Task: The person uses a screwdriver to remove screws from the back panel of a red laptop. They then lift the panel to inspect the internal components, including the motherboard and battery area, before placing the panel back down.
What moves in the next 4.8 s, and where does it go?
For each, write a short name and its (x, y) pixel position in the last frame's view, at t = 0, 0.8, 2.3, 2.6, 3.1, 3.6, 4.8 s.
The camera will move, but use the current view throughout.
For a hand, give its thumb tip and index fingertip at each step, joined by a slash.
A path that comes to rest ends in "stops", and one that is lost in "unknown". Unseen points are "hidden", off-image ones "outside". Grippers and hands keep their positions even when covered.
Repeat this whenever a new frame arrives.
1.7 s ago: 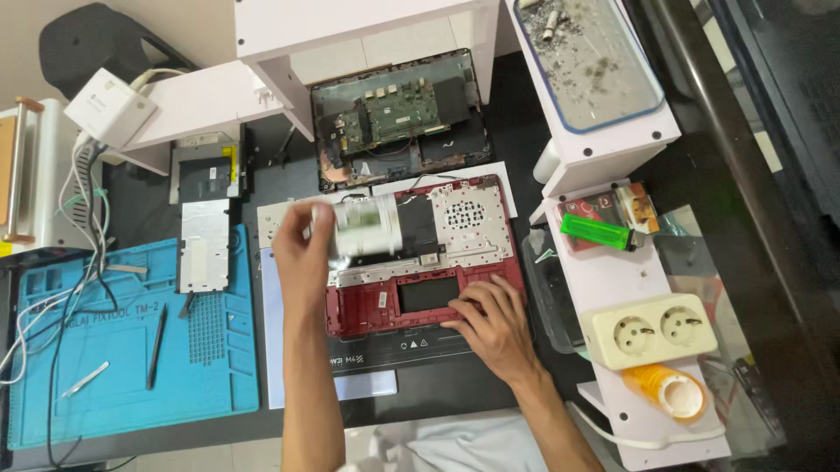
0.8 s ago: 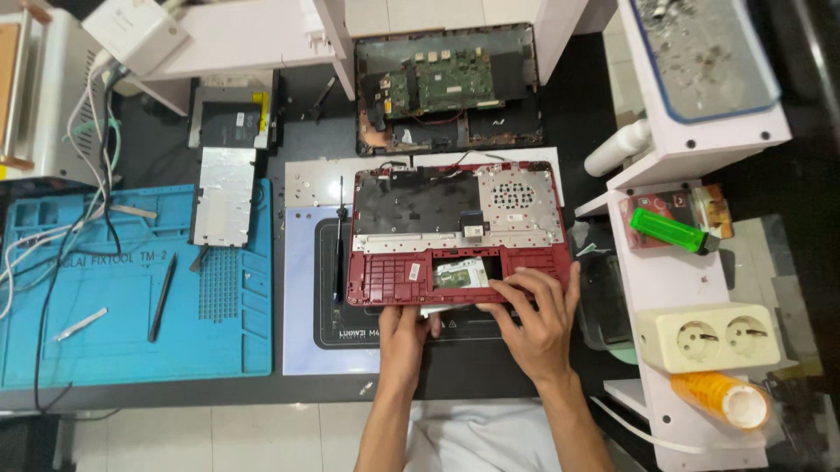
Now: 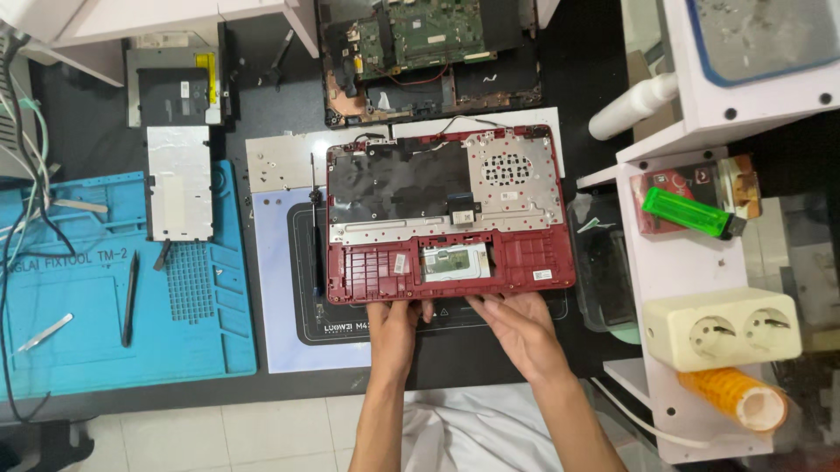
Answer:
right hand: (494, 304)/(487, 268) (507, 303)/(488, 267) (510, 298)/(479, 260) (504, 291)/(477, 259) stops

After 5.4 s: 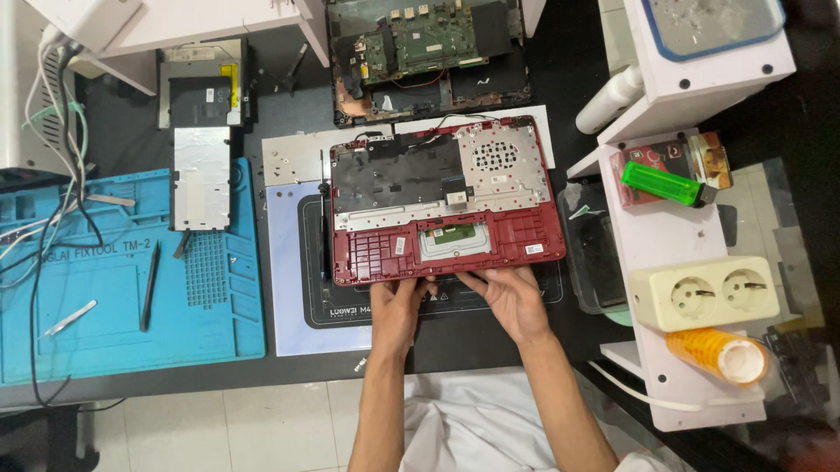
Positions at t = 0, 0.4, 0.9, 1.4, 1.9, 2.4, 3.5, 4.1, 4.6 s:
left hand: (413, 265)/(422, 265) (412, 261)/(423, 261) (413, 258)/(423, 254) (415, 257)/(424, 255) (409, 260)/(415, 253) (404, 266)/(412, 256) (414, 275)/(413, 248) (410, 263)/(414, 250) (412, 301)/(413, 313)
right hand: (492, 270)/(481, 241) (493, 271)/(483, 242) (501, 276)/(486, 244) (505, 272)/(492, 242) (507, 273)/(490, 248) (491, 272)/(471, 247) (502, 254)/(492, 238) (502, 257)/(489, 233) (501, 269)/(491, 261)

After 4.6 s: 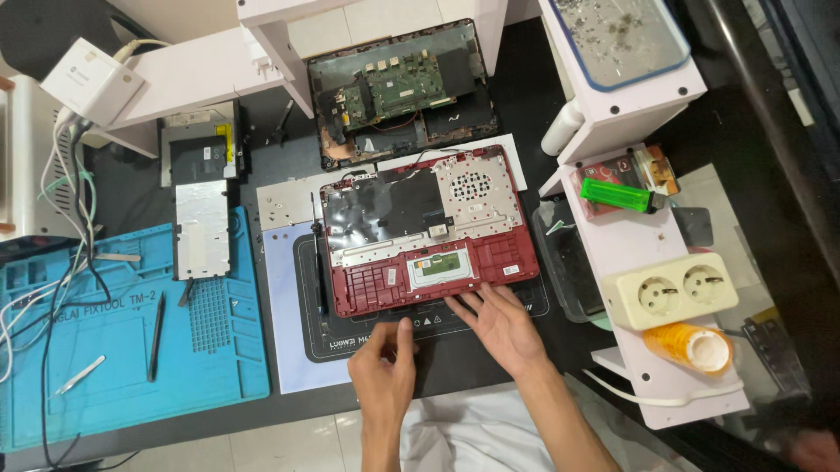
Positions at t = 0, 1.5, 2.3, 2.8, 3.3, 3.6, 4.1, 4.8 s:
black-handled screwdriver: (319, 258) (321, 262) (270, 304) (290, 297) (387, 313) (386, 313) (381, 312) (381, 307)
left hand: (405, 325)/(408, 336) (325, 268)/(306, 265) (255, 327)/(252, 326) (278, 324)/(273, 319) (354, 324)/(355, 311) (353, 320)/(352, 309) (348, 321)/(347, 308) (347, 311)/(350, 297)
right hand: (487, 287)/(477, 281) (445, 296)/(444, 262) (447, 300)/(447, 267) (449, 282)/(452, 253) (449, 279)/(446, 254) (449, 280)/(447, 266) (457, 273)/(452, 263) (455, 274)/(448, 264)

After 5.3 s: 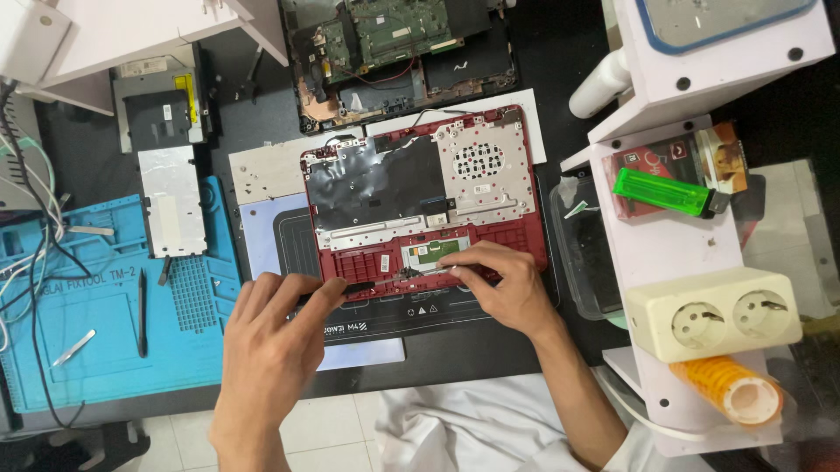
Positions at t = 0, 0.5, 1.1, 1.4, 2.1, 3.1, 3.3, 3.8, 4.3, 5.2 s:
black-handled screwdriver: (383, 281) (383, 257) (409, 242) (399, 247) (401, 247) (407, 247) (416, 245) (428, 240) (441, 237) hidden
left hand: (319, 312)/(339, 279) (321, 306)/(344, 256) (372, 291)/(389, 255) (354, 292)/(370, 253) (365, 289)/(376, 251) (366, 290)/(378, 255) (380, 293)/(394, 255) (384, 281)/(387, 260) (399, 274)/(391, 263) (410, 265)/(403, 241)
right hand: (454, 270)/(446, 257) (453, 267)/(460, 214) (453, 263)/(457, 222) (450, 262)/(442, 240) (449, 264)/(437, 241) (449, 262)/(437, 241) (449, 262)/(438, 240) (448, 263)/(438, 242) (448, 264)/(440, 244) (450, 269)/(445, 258)

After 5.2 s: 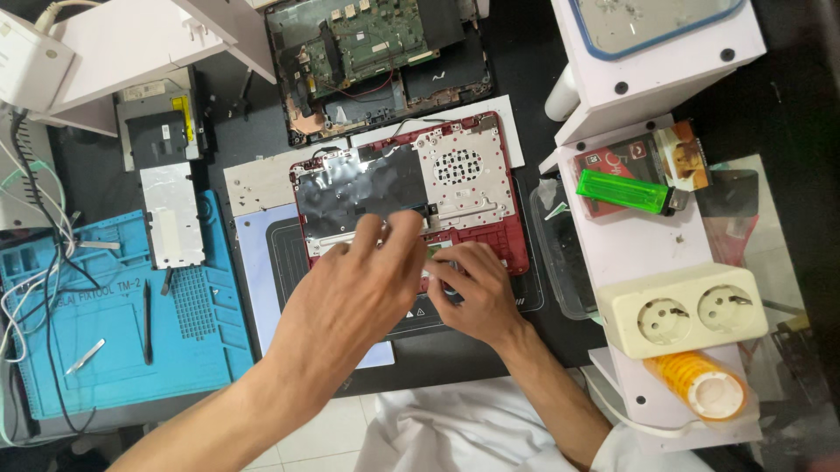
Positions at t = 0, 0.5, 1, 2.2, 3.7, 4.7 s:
left hand: (387, 273)/(380, 250) (367, 265)/(358, 257) (377, 275)/(381, 250) (305, 295)/(311, 279) (339, 283)/(330, 284) (349, 286)/(350, 266)
right hand: (436, 275)/(430, 265) (439, 267)/(429, 244) (440, 268)/(427, 248) (426, 263)/(426, 244) (407, 297)/(404, 273) (411, 289)/(409, 274)

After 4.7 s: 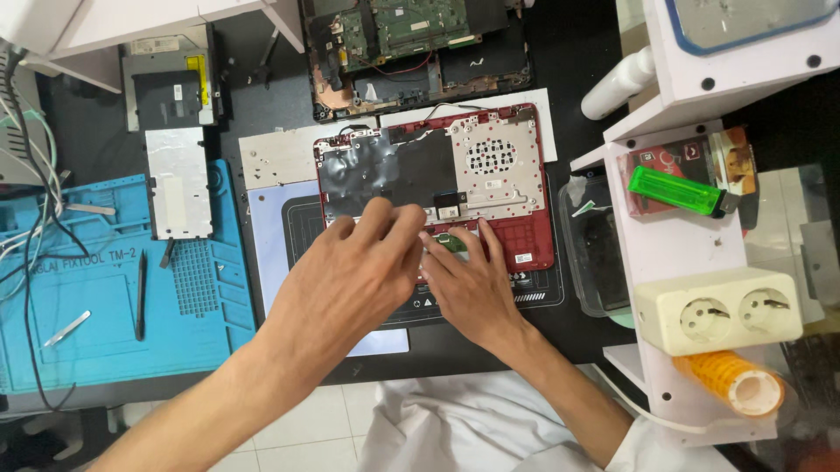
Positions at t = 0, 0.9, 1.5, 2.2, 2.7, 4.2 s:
black-handled screwdriver: hidden hidden (284, 296) (287, 279) (268, 277) (361, 149)
left hand: (385, 264)/(388, 242) (307, 267)/(314, 241) (258, 316)/(259, 314) (263, 303)/(266, 302) (249, 308)/(257, 312) (303, 154)/(283, 145)
right hand: (428, 275)/(427, 259) (416, 276)/(423, 241) (421, 247)/(414, 237) (413, 241)/(416, 235) (308, 200)/(309, 197) (441, 145)/(431, 107)

